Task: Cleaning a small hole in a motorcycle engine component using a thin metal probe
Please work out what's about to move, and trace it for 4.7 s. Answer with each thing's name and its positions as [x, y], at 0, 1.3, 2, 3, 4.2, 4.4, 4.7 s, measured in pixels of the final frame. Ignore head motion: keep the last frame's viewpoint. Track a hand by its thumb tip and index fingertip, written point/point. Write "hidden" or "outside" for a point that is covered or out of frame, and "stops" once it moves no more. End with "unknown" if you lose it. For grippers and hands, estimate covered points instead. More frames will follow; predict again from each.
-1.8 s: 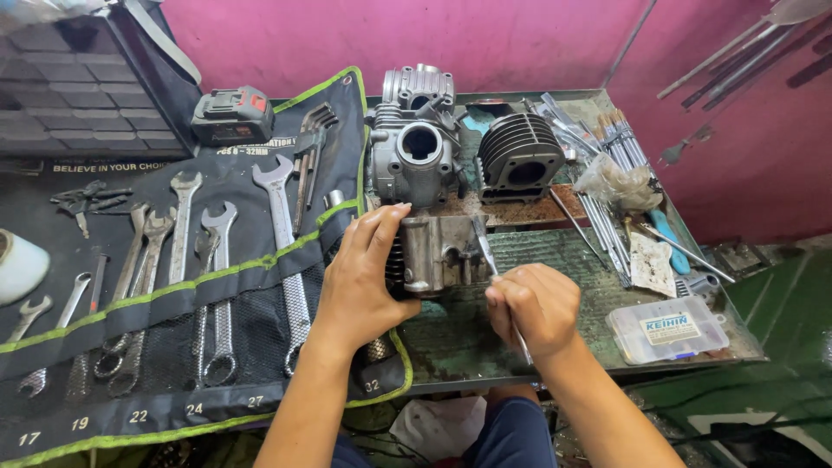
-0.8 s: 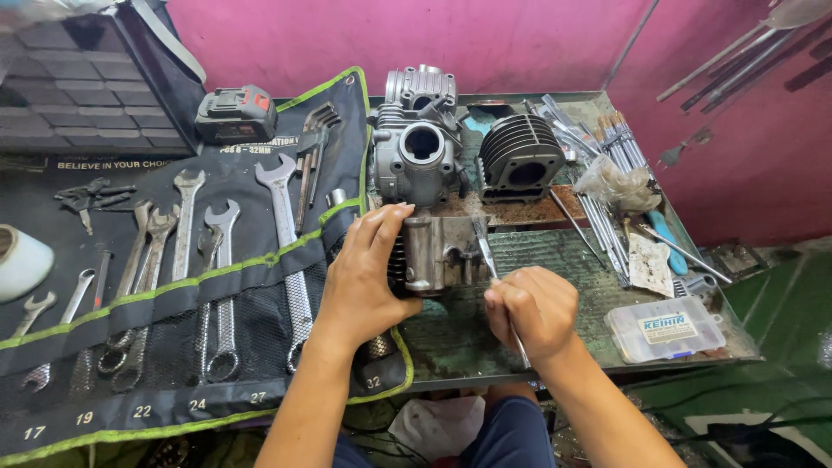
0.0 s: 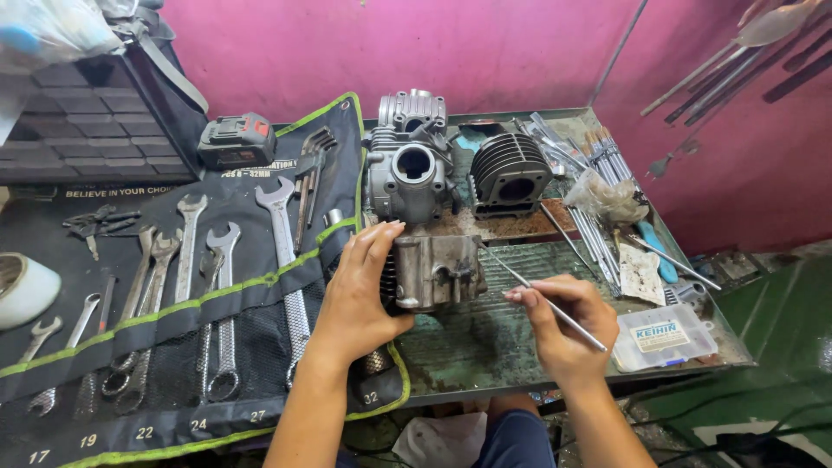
left hand: [408, 315]/[400, 227] [404, 319]/[415, 236] [402, 319]/[410, 238] stops
right hand: [527, 294]/[535, 290] [577, 275]/[556, 286] [570, 282]/[548, 290] [569, 284]/[547, 293] [562, 284]/[541, 292] [560, 284]/[540, 291] [567, 281]/[546, 289]

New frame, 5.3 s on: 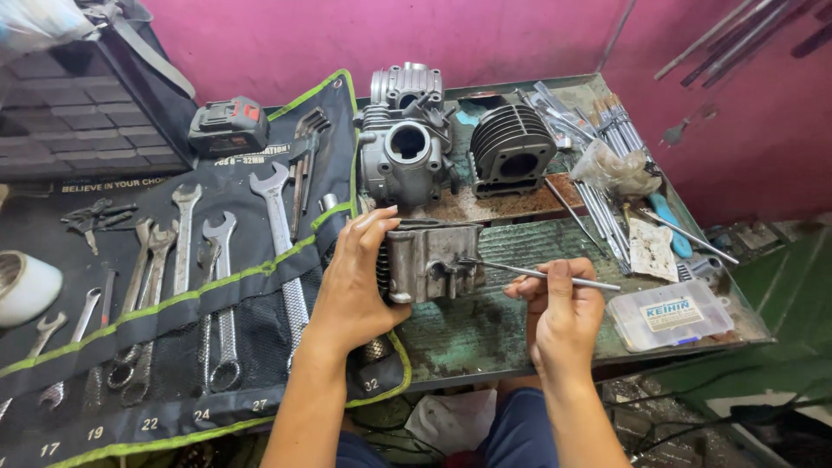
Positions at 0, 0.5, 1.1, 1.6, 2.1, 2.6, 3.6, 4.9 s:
thin flat-tipped metal probe: [542, 274] [554, 268] [550, 271] [551, 273] [564, 312] [566, 314] [547, 325] [516, 283]
left hand: [404, 302]/[401, 220] [402, 305]/[398, 223] [404, 304]/[400, 220] [403, 304]/[400, 221] [408, 298]/[396, 217] [422, 295]/[386, 205] [440, 296]/[384, 205] [438, 303]/[386, 208]
right hand: [566, 264]/[546, 272] [587, 259]/[563, 263] [574, 261]/[552, 266] [580, 264]/[555, 269] [563, 307]/[562, 302] [563, 309]/[563, 302] [553, 336]/[554, 320] [507, 293]/[507, 276]

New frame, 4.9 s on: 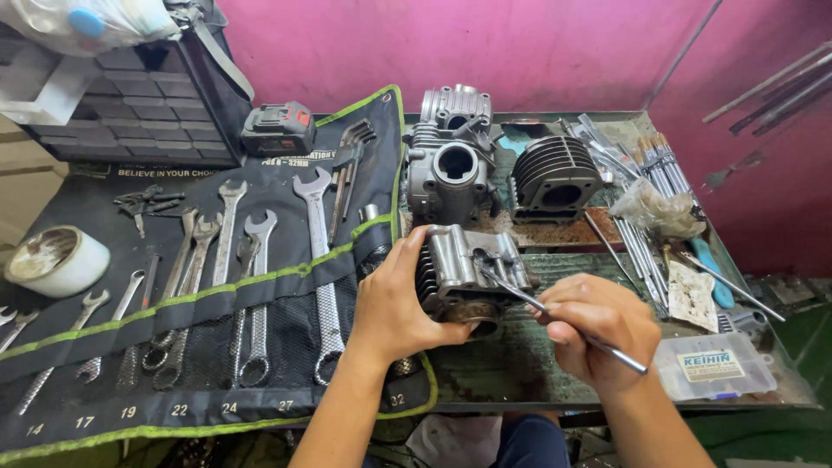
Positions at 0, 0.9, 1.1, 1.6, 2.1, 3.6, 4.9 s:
thin flat-tipped metal probe: [563, 320] [572, 315] [567, 314] [583, 320] [595, 333] [570, 330] [574, 304]
right hand: [554, 329]/[553, 311] [574, 329]/[562, 308] [568, 324]/[555, 306] [594, 335]/[575, 311] [608, 353]/[594, 325] [568, 337]/[555, 322] [581, 310]/[568, 294]

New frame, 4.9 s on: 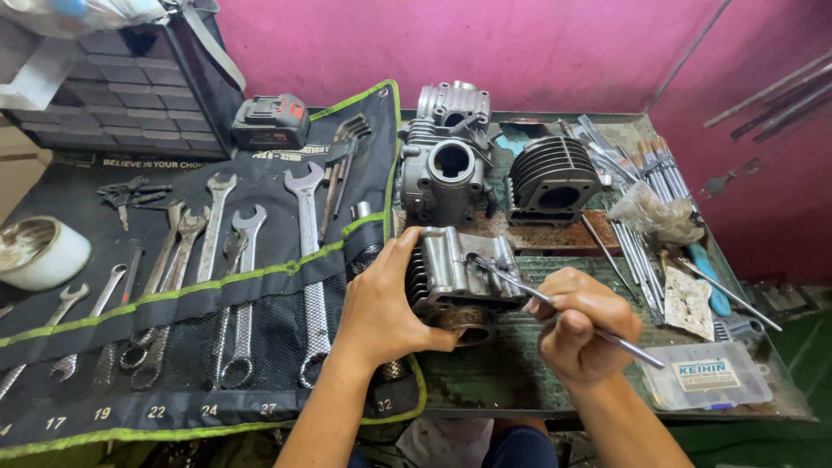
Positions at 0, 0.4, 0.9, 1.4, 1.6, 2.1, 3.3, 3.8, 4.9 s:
thin flat-tipped metal probe: [568, 312] [554, 325] [551, 326] [552, 317] [561, 320] [549, 323] [630, 326] [641, 363] [568, 365]
right hand: [575, 319]/[562, 301] [551, 329]/[545, 316] [548, 329]/[541, 316] [551, 317]/[543, 308] [562, 323]/[553, 311] [545, 327]/[539, 314] [635, 326]/[634, 317] [653, 368]/[651, 358] [564, 374]/[557, 358]

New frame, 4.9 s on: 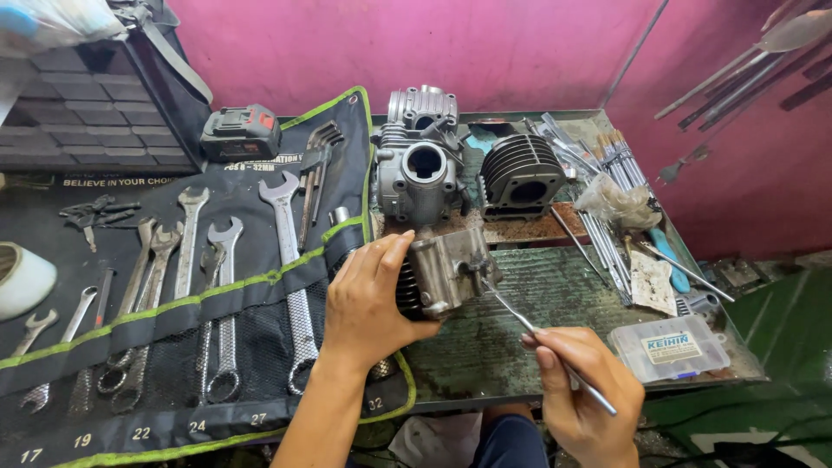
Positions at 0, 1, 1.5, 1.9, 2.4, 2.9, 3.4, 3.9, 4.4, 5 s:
thin flat-tipped metal probe: [547, 344] [528, 344] [522, 332] [503, 356] [509, 339] [516, 351] [526, 325] [517, 345] [516, 327] [511, 345]
left hand: [433, 323]/[410, 236] [433, 318]/[402, 232] [434, 317]/[401, 232] [433, 319]/[402, 236] [431, 319]/[400, 234] stops
right hand: [544, 353]/[537, 340] [522, 351]/[513, 338] [518, 341]/[514, 327] [495, 365]/[492, 345] [509, 349]/[502, 332] [513, 358]/[503, 341] [527, 330]/[521, 320] [515, 354]/[507, 338] [516, 333]/[511, 320] [506, 348]/[500, 334]

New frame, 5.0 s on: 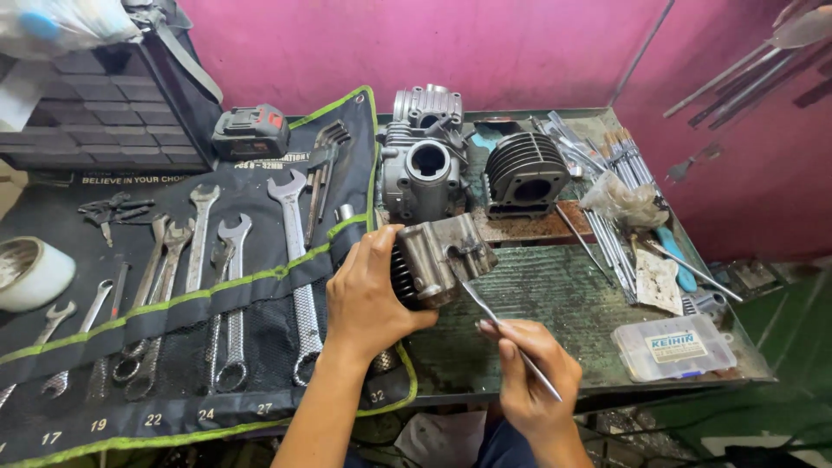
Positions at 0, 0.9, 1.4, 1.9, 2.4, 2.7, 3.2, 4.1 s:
thin flat-tipped metal probe: [511, 341] [522, 324] [529, 329] [520, 336] [511, 332] [507, 333] [513, 340] [513, 332]
right hand: [506, 344]/[500, 330] [526, 351]/[512, 315] [526, 339]/[509, 311] [513, 342]/[503, 321] [502, 337]/[498, 316] [500, 335]/[496, 317] [502, 346]/[498, 325] [503, 338]/[498, 318]

